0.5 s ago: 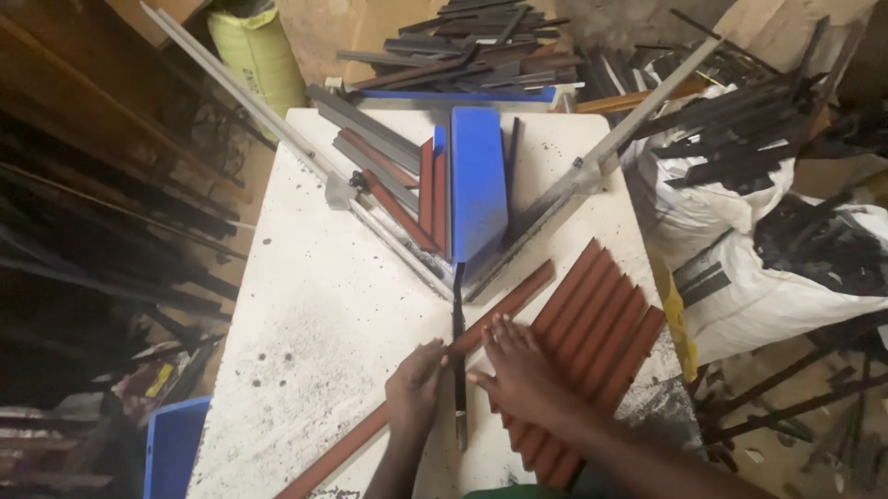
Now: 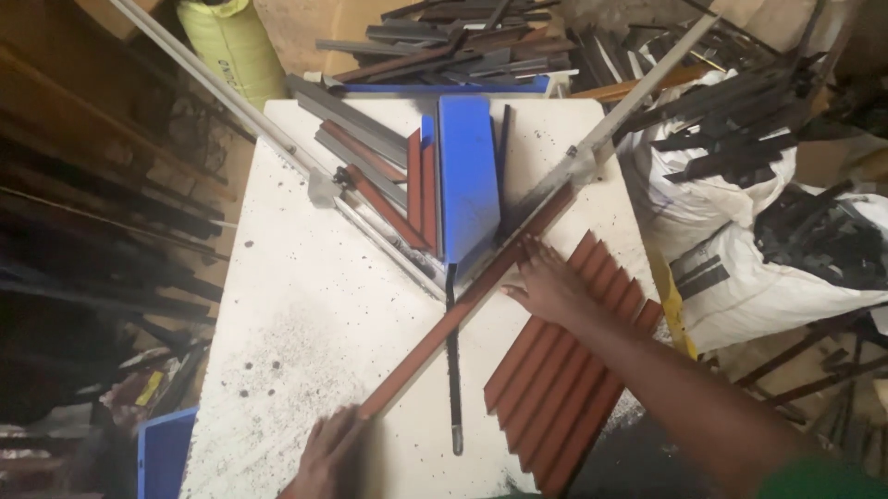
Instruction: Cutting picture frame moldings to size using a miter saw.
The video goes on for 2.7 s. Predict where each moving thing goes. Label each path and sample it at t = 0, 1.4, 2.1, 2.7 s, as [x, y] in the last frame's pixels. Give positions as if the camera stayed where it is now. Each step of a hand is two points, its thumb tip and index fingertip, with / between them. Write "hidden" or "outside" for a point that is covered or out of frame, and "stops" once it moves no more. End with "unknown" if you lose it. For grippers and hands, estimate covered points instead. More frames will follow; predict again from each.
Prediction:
long red-brown molding strip: [465, 305] [424, 383] [499, 271] [499, 276]
left hand: [359, 454]/[359, 414] [427, 377]/[434, 363] [315, 428]/[305, 415] [314, 424]/[311, 404]
right hand: [502, 285]/[524, 244] [488, 367]/[493, 324] [500, 291]/[528, 250] [492, 288]/[513, 270]

